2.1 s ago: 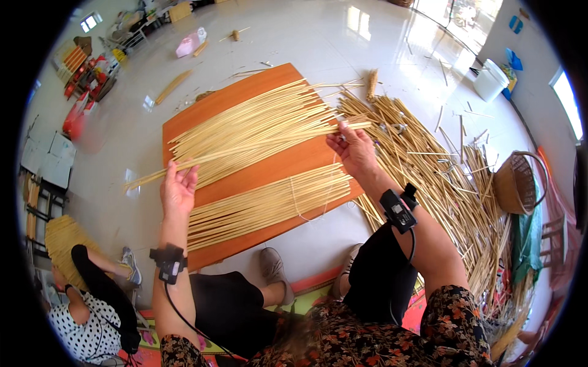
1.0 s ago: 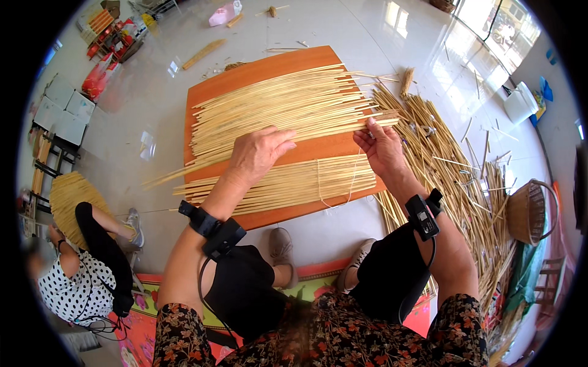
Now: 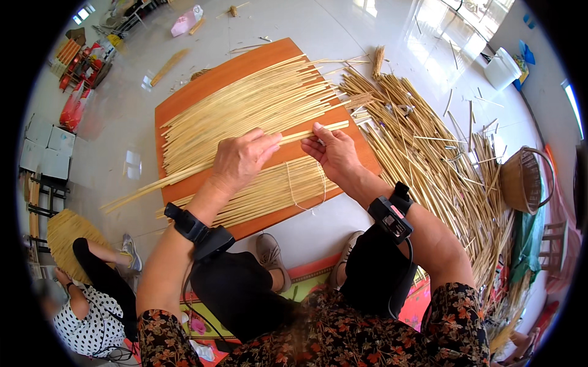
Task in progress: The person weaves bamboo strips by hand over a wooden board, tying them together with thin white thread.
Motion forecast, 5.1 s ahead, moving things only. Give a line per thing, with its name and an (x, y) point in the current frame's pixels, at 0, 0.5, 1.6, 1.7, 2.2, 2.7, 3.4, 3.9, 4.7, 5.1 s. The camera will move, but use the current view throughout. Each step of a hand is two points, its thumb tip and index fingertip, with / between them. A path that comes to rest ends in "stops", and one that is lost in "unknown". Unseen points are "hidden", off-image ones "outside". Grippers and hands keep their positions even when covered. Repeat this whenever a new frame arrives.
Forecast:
pair of long bamboo strips: (234, 154) (242, 152) (252, 166) (253, 166) (250, 169) (250, 168) (251, 169) (251, 167) (226, 155) (233, 152)
white thread with needle: (315, 206) (315, 206) (291, 194) (291, 195) (299, 202) (312, 195) (335, 204) (335, 204) (310, 178) (303, 190)
left hand: (276, 148)/(279, 137) (273, 149)/(274, 138) (283, 163)/(283, 156) (285, 162)/(285, 157) (283, 163)/(284, 157) (285, 161)/(284, 159) (285, 163)/(285, 159) (279, 162)/(275, 159) (254, 142)/(252, 141) (255, 137)/(247, 137)
right hand: (318, 123)/(314, 132) (314, 125)/(310, 135) (290, 203)/(293, 203) (289, 205)/(292, 204) (304, 166)/(303, 161) (314, 144)/(314, 147) (312, 130)/(318, 132) (312, 132)/(318, 132) (292, 114)/(298, 118) (286, 157)/(294, 158)

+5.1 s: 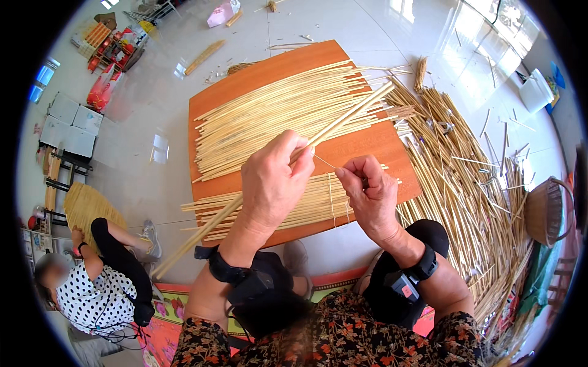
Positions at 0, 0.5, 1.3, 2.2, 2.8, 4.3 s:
pair of long bamboo strips: (285, 164) (294, 171) (292, 165) (293, 169) (302, 179) (296, 181)
white thread with needle: (347, 206) (343, 222) (340, 216) (342, 215) (342, 216) (346, 201)
left hand: (309, 151)/(301, 151) (315, 159)/(308, 159) (311, 154)/(305, 153) (316, 157)/(310, 158) (331, 168)/(328, 164) (331, 166)/(333, 154)
right hand: (338, 175)/(346, 177) (345, 188)/(341, 183) (340, 184)/(338, 177) (341, 179)/(339, 175) (344, 173)/(344, 171) (349, 155)/(351, 150)

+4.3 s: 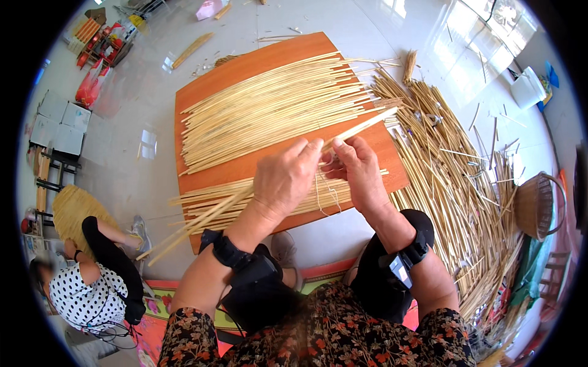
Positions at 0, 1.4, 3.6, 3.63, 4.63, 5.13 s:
pair of long bamboo strips: (280, 171) (263, 131) (303, 174) (303, 174) (283, 149) (278, 163)
white thread with needle: (332, 191) (318, 173) (341, 143) (342, 142) (321, 142) (319, 127)
left hand: (316, 156)/(318, 143) (297, 131)/(297, 126) (329, 187)/(334, 181) (328, 186)/(333, 179) (309, 151)/(310, 144) (305, 161)/(307, 155)
right hand: (335, 144)/(337, 140) (303, 117)/(307, 122) (340, 130)/(344, 136) (341, 124)/(345, 130) (325, 137)/(329, 142) (331, 103)/(328, 108)

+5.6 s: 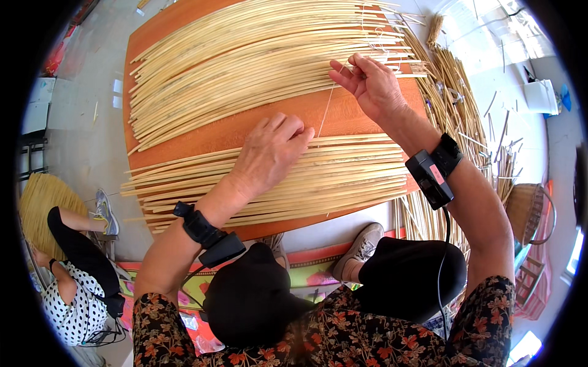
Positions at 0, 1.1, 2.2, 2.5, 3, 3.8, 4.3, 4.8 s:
pair of long bamboo strips: (266, 148) (267, 144) (256, 136) stops
pair of long bamboo strips: hidden hidden (279, 104) (284, 99) (246, 119) (317, 224) (309, 229) (281, 224)
white thread with needle: (332, 92) (350, 218) (349, 215) (350, 203) (355, 221) (361, 247) stops
left hand: (301, 145)/(309, 134) (304, 153)/(318, 145) (280, 105)/(279, 99) (278, 101)/(281, 95) (224, 140)/(232, 136) (217, 269)/(228, 270) (203, 272)/(212, 273) (196, 261)/(209, 257)
right hand: (356, 55)/(349, 59) (365, 330)/(364, 327) (333, 274)/(339, 268) (330, 253)/(325, 238) (348, 260)/(339, 199) (433, 180)/(404, 167) (461, 179)/(434, 153) (450, 129)/(433, 131)

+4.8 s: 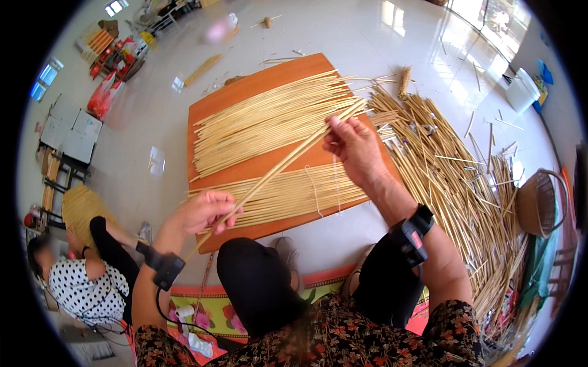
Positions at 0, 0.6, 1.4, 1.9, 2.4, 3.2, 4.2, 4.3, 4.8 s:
pair of long bamboo strips: (275, 172) (277, 148) (263, 148) (260, 145) (280, 137) stops
left hand: (232, 204)/(239, 208) (271, 146)/(283, 149) (268, 142)/(275, 142) (267, 137)/(274, 138) (251, 139)/(257, 139) (254, 139)/(262, 139) (255, 138)/(263, 138) (254, 137)/(262, 138) (274, 151)/(275, 161)
right hand: (336, 119)/(332, 124) (376, 127)/(373, 129) (376, 125)/(373, 127) (374, 123)/(372, 127) (359, 121)/(359, 126) (365, 119)/(365, 126) stops

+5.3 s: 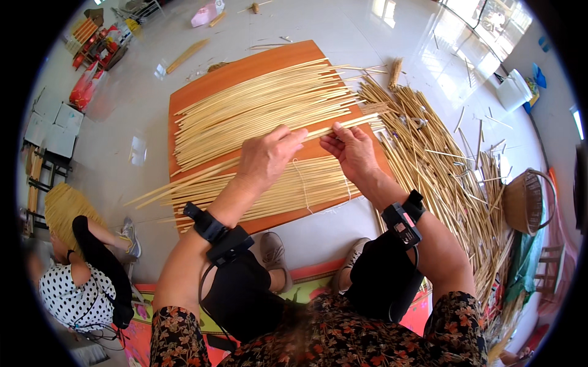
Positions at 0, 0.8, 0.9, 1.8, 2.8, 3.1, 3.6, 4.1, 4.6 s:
pair of long bamboo strips: (259, 154) (250, 146) (248, 147) (265, 161) (255, 136) (258, 131) (262, 148) (266, 151) (267, 151)
white thread with needle: (331, 206) (331, 206) (331, 206) (310, 216) (321, 193) (310, 196) (314, 205) stops
left hand: (300, 149)/(302, 134) (287, 138)/(288, 133) (285, 141)/(285, 137) (293, 160)/(294, 156) (283, 134)/(284, 126) (278, 123)/(283, 108) (281, 141)/(284, 126) stops
right hand: (337, 123)/(336, 128) (320, 160)/(310, 159) (316, 197)/(301, 191) (330, 176)/(331, 171) (312, 147)/(322, 149) (309, 151)/(316, 154) (323, 170)/(321, 163) (321, 172)/(318, 165) (321, 173)/(317, 166)

